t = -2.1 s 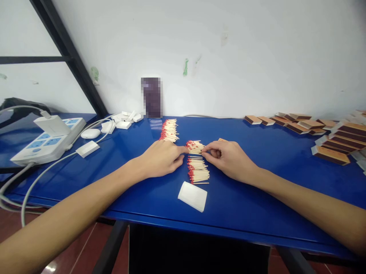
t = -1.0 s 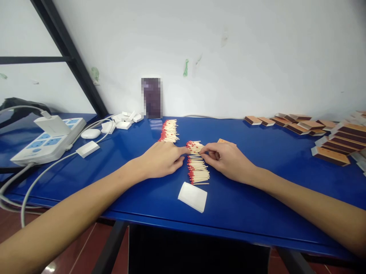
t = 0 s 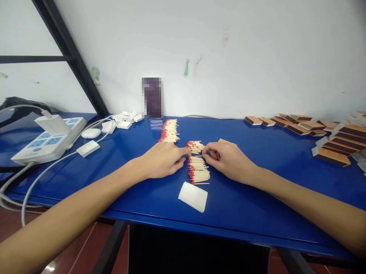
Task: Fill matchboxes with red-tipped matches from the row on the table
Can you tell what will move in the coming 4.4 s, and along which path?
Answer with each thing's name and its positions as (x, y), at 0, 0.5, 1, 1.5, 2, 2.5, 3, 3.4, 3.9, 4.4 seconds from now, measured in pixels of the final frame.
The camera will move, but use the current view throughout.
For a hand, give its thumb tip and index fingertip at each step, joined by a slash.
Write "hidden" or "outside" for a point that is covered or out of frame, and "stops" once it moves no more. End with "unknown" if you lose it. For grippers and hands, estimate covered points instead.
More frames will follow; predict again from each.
left hand: (183, 158)/(187, 158) (182, 158)/(188, 154) (185, 159)/(190, 157) (185, 160)/(190, 161) (188, 161)/(190, 161) (194, 162)/(190, 164) (198, 171)/(199, 162) (197, 176)/(194, 166) (197, 171)/(196, 167) (195, 171)/(195, 168)
right hand: (205, 155)/(206, 159) (204, 154)/(206, 159) (202, 155)/(205, 160) (201, 153)/(201, 160) (202, 186)/(195, 160) (198, 177)/(197, 162) (196, 172)/(200, 167) (197, 171)/(197, 167) stops

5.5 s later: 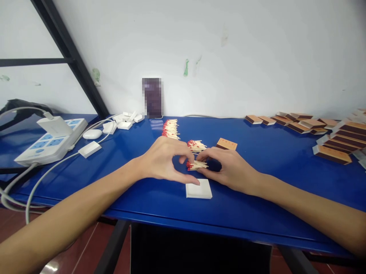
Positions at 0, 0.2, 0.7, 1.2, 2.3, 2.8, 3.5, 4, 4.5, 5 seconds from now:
bunch of red-tipped matches: (197, 164) (197, 164) (197, 164) (197, 165) (197, 164) (197, 164) (198, 185) (198, 185) (199, 184) (200, 183)
left hand: (201, 184)/(191, 167) (194, 167)/(189, 161) (197, 168)/(197, 162) (195, 167)/(198, 166) (195, 166)/(193, 164) (195, 168)/(192, 166) (197, 193)/(194, 188) (191, 195)/(195, 187) (190, 194)/(195, 183) (196, 193)/(197, 180)
right hand: (199, 168)/(198, 165) (199, 167)/(198, 164) (199, 167)/(201, 164) (200, 168)/(201, 164) (199, 167)/(200, 168) (199, 165)/(200, 167) (201, 189)/(203, 190) (202, 189)/(198, 189) (207, 188)/(203, 189) (210, 187)/(203, 186)

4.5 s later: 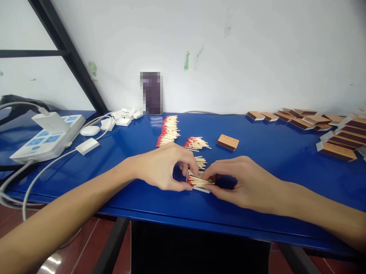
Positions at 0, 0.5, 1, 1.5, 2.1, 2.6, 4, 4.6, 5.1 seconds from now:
left hand: (191, 192)/(195, 181) (196, 191)/(197, 177) (194, 182)/(197, 176) (195, 193)/(197, 178) (196, 194)/(201, 181) (196, 192)/(205, 186) (199, 196)/(196, 177) (195, 192)/(197, 178) (199, 198)/(198, 182)
right hand: (207, 186)/(203, 187) (211, 184)/(204, 184) (209, 184)/(203, 183) (215, 184)/(209, 187) (216, 183)/(212, 186) (214, 181)/(213, 184) (206, 183)/(206, 185) (220, 185)/(211, 179) (213, 193)/(207, 192)

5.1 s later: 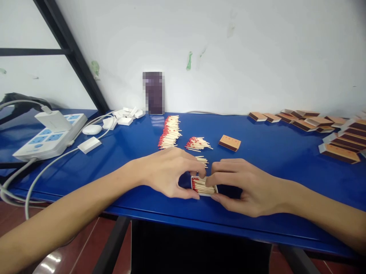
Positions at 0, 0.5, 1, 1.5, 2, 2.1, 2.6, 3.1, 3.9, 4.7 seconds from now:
left hand: (200, 199)/(199, 182) (198, 199)/(198, 182) (200, 200)/(197, 185) (199, 199)/(197, 187) (200, 199)/(198, 186) (198, 198)/(199, 186) (197, 196)/(198, 186) (197, 197)/(195, 185) (202, 201)/(196, 183) (183, 167)/(193, 155)
right hand: (215, 193)/(209, 193) (213, 194)/(209, 193) (214, 194)/(210, 190) (216, 196)/(215, 194) (215, 196)/(215, 195) (215, 195)/(215, 192) (216, 200)/(215, 199) (216, 196)/(214, 195) (214, 194)/(213, 194) (208, 163)/(198, 159)

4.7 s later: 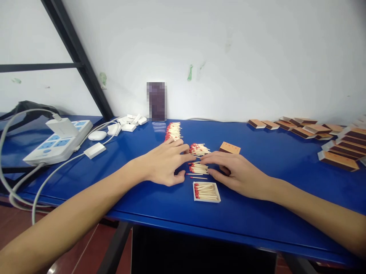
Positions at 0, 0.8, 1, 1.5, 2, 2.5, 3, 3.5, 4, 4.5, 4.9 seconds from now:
small bunch of red-tipped matches: (198, 168) (200, 169) (200, 170) (200, 168) (201, 167) (206, 188) stops
left hand: (185, 172)/(195, 161) (195, 177)/(195, 167) (198, 180)/(195, 166) (198, 171)/(195, 169) (196, 169)/(195, 169) (199, 195)/(197, 190) (190, 192)/(195, 185) (191, 190)/(190, 190) (195, 188)/(196, 188) (198, 185)/(200, 188) (195, 189)/(198, 188)
right hand: (210, 169)/(200, 165) (206, 177)/(200, 171) (205, 178)/(200, 171) (204, 170)/(201, 171) (208, 169)/(203, 169) (210, 192)/(208, 194) (215, 196)/(210, 193) (213, 191)/(212, 195) (212, 190)/(207, 194) (210, 194)/(206, 197) (209, 192)/(207, 198)

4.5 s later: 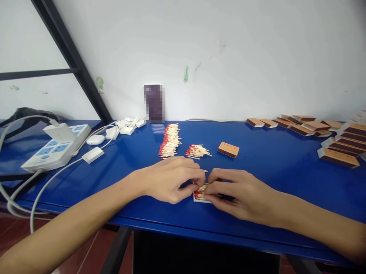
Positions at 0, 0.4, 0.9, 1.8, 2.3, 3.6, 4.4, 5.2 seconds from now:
left hand: (196, 188)/(198, 191) (194, 192)/(196, 191) (199, 197)/(196, 185) (196, 186)/(196, 186) (197, 204)/(196, 189) (198, 191)/(200, 187) (196, 193)/(199, 190) (196, 172)/(194, 173)
right hand: (209, 196)/(205, 199) (207, 195)/(205, 201) (217, 188)/(212, 191) (208, 185)/(214, 190) (209, 185)/(215, 190) (202, 185)/(208, 191) (207, 187)/(206, 190) (201, 170)/(204, 175)

